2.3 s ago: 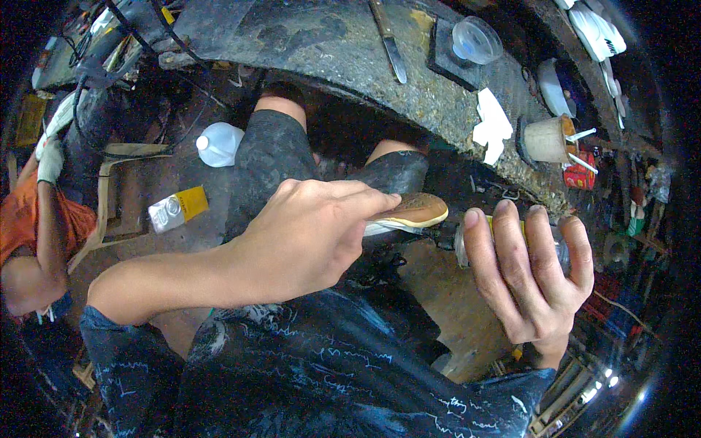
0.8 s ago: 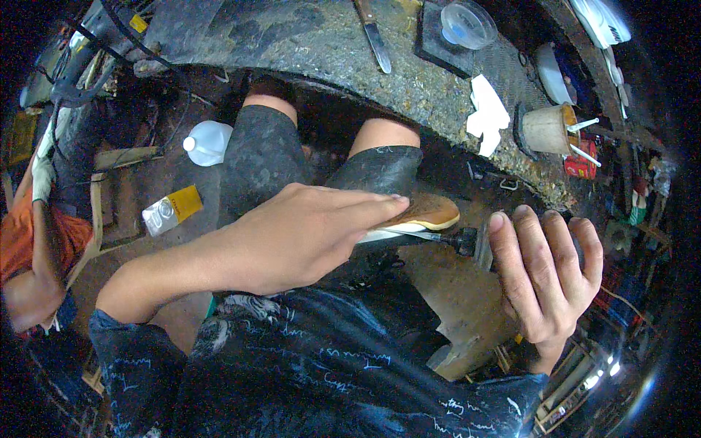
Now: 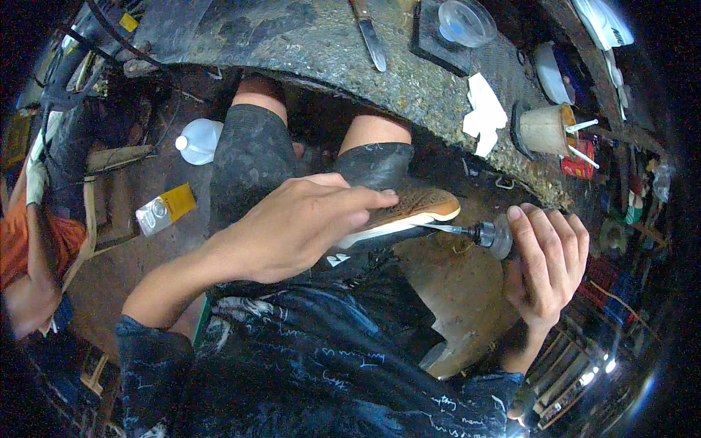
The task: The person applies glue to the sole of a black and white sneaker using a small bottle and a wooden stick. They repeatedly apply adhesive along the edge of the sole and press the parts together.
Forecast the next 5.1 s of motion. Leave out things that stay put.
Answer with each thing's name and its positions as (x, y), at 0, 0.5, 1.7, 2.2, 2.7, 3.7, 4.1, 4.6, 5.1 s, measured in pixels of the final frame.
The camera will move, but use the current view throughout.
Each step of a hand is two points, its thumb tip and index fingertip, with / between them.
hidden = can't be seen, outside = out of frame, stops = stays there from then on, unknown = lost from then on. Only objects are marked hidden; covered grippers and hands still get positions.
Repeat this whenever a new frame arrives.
black and white sneaker with brown sole: (383, 222) (389, 219) (412, 205) (396, 204) (378, 218) (375, 226) stops
small glue bottle with long nozzle: (506, 238) (495, 239) (496, 235) (470, 197) (461, 217) (456, 238) (451, 240) stops
left hand: (359, 222)/(384, 197) (361, 235)/(374, 203) (385, 215)/(372, 204) (363, 212)/(373, 192) (341, 217)/(352, 206) (338, 227)/(348, 210) (335, 226)/(345, 211) (333, 223)/(352, 206) (329, 222)/(347, 206)
right hand: (514, 241)/(516, 205) (500, 232)/(501, 211) (510, 228)/(504, 205) (453, 209)/(466, 173) (437, 232)/(460, 192) (426, 256)/(455, 210) (420, 256)/(453, 210) stops

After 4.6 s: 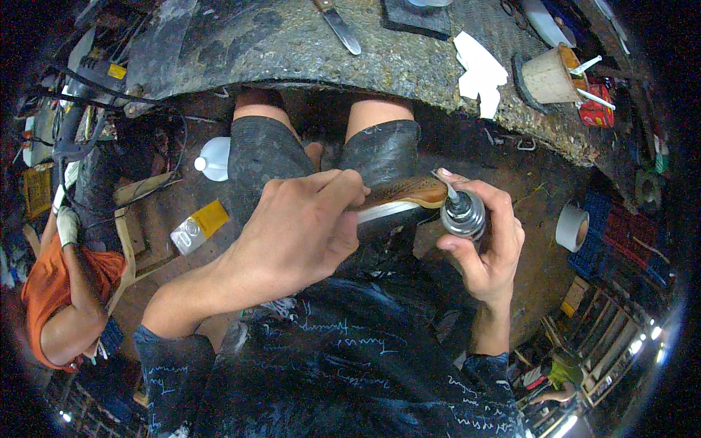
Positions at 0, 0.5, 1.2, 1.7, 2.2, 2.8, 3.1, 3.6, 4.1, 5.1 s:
black and white sneaker with brown sole: (376, 208) (376, 209) (374, 210) (374, 210) (377, 204) (398, 198) (406, 198) stops
small glue bottle with long nozzle: (462, 214) (464, 217) (463, 216) (467, 214) (467, 206) (497, 205) (497, 204) (495, 202) (497, 205) (482, 181)
left hand: (338, 214)/(354, 194) (335, 214)/(351, 195) (332, 215)/(350, 194) (334, 214)/(352, 193) (343, 214)/(357, 189) (366, 209)/(377, 184) (375, 209)/(384, 187) (377, 209)/(385, 189) (378, 210)/(383, 192) (374, 205)/(383, 183)
right hand: (431, 236)/(460, 183) (432, 240)/(460, 186) (431, 239)/(459, 184) (434, 237)/(461, 183) (441, 227)/(464, 182) (494, 221)/(503, 174) (505, 211)/(498, 171) (506, 201)/(493, 172) (508, 199)/(495, 176) (464, 200)/(476, 160)

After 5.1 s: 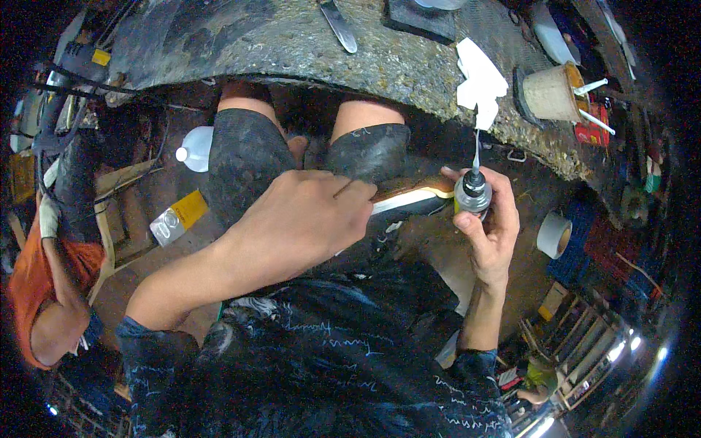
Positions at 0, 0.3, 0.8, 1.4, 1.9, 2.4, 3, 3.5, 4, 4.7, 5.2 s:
black and white sneaker with brown sole: (390, 205) (386, 206) (384, 206) (323, 234) (344, 272) (283, 274) (254, 276) (224, 270) (215, 261) (220, 258) (218, 273)
small glue bottle with long nozzle: (472, 195) (465, 210) (454, 222) (427, 218) (470, 287) (368, 242) (338, 276) (275, 240) (356, 241) (302, 269) (298, 281)
left hand: (358, 214)/(369, 191) (354, 209)/(356, 193) (355, 208)/(334, 195) (237, 156)/(239, 185) (240, 192)/(213, 176) (305, 343)/(283, 227) (235, 276)/(237, 235) (197, 293)/(204, 242) (184, 268)/(184, 212) (195, 248)/(192, 209) (185, 260)/(173, 243)
right hand: (452, 213)/(467, 172) (440, 230)/(462, 185) (425, 244)/(450, 193) (422, 259)/(420, 177) (479, 335)/(470, 259) (379, 296)/(365, 186) (332, 320)/(323, 220) (260, 270)/(251, 199) (352, 240)/(341, 204) (345, 257)/(310, 242) (329, 270)/(301, 254)

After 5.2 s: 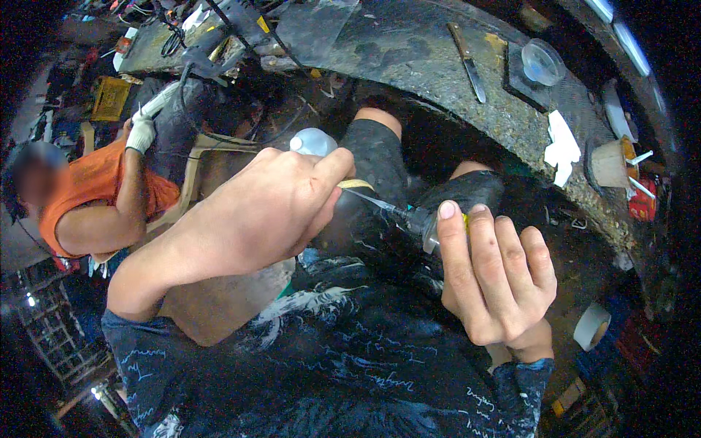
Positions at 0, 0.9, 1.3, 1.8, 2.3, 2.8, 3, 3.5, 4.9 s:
black and white sneaker with brown sole: (358, 219) (360, 221) (349, 239) (359, 223) (363, 213) (360, 211) (360, 211) (354, 207) (367, 213)
small glue bottle with long nozzle: (439, 232) (457, 190) (379, 203) (400, 179) (410, 194) (399, 192) (398, 191) (402, 191) (416, 194)
left hand: (332, 199)/(329, 180) (327, 195)/(348, 168) (313, 214)/(329, 190) (335, 198)/(336, 186) (346, 179)/(350, 174) (349, 176)/(354, 170) (350, 177)/(354, 170) (334, 172)/(348, 165) (346, 180)/(357, 167)
right hand: (461, 231)/(454, 206) (439, 207)/(452, 168) (368, 210)/(372, 183) (383, 188)/(390, 162) (399, 205)/(404, 169) (393, 205)/(395, 169) (393, 201)/(392, 165) (397, 201)/(399, 165) (415, 205)/(414, 171)

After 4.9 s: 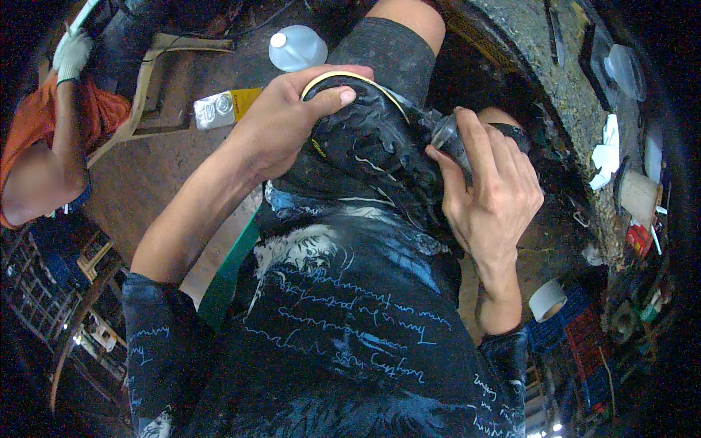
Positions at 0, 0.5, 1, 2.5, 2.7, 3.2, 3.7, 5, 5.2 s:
black and white sneaker with brown sole: (373, 147) (355, 162) (356, 178) (378, 165) (368, 164) (382, 162) (384, 143) (378, 174) (382, 179)
small glue bottle with long nozzle: (451, 140) (438, 158) (425, 182) (440, 169) (450, 177) (438, 206) (439, 175) (418, 200) (434, 197)
left hand: (354, 96)/(370, 80) (321, 122)/(323, 106) (335, 150)/(328, 125) (327, 131)/(357, 102) (313, 137)/(344, 107) (329, 129)/(373, 107) (318, 110)/(379, 83) (327, 159)/(350, 137) (331, 169)/(346, 146)
right hand: (444, 153)/(460, 111) (415, 162)/(435, 136) (401, 189)/(435, 157) (408, 167)/(463, 142) (413, 181)/(460, 143) (413, 220)/(451, 182) (420, 193)/(457, 161) (410, 215)/(436, 176) (431, 215)/(447, 173)

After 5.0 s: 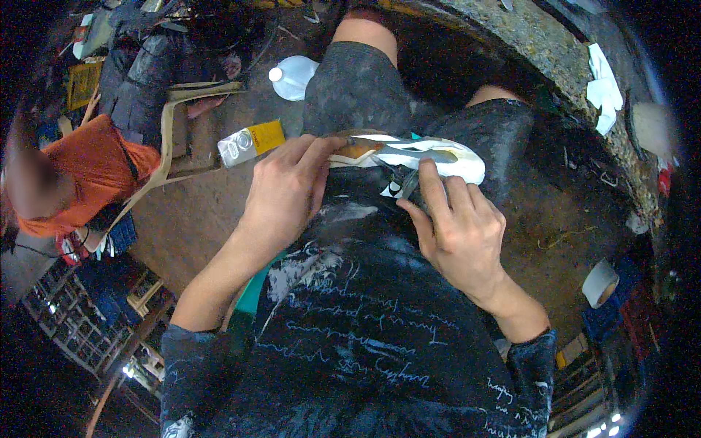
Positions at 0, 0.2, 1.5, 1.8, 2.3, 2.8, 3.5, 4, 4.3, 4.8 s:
black and white sneaker with brown sole: (370, 171) (376, 175) (368, 157) (362, 154) (355, 152) (351, 152) (350, 149) (346, 143) (346, 147) (356, 139)
small glue bottle with long nozzle: (414, 188) (428, 182) (420, 182) (400, 181) (388, 173) (383, 179) (384, 172) (370, 161) (365, 168) (402, 135)
left hand: (322, 166)/(336, 143) (328, 175)/(335, 151) (320, 166)/(326, 120) (310, 160)/(321, 115) (306, 159)/(314, 119) (302, 166)/(307, 121) (293, 158)/(304, 111) (294, 151)/(307, 110) (287, 155)/(308, 111) (303, 102)/(317, 84)
right hand: (412, 205)/(424, 160) (432, 202)/(433, 154) (418, 200)/(424, 153) (403, 201)/(409, 154) (399, 187)/(398, 149) (382, 194)/(391, 149) (378, 185)/(390, 144) (370, 181)/(380, 139) (366, 184)/(377, 144) (385, 150)/(406, 119)

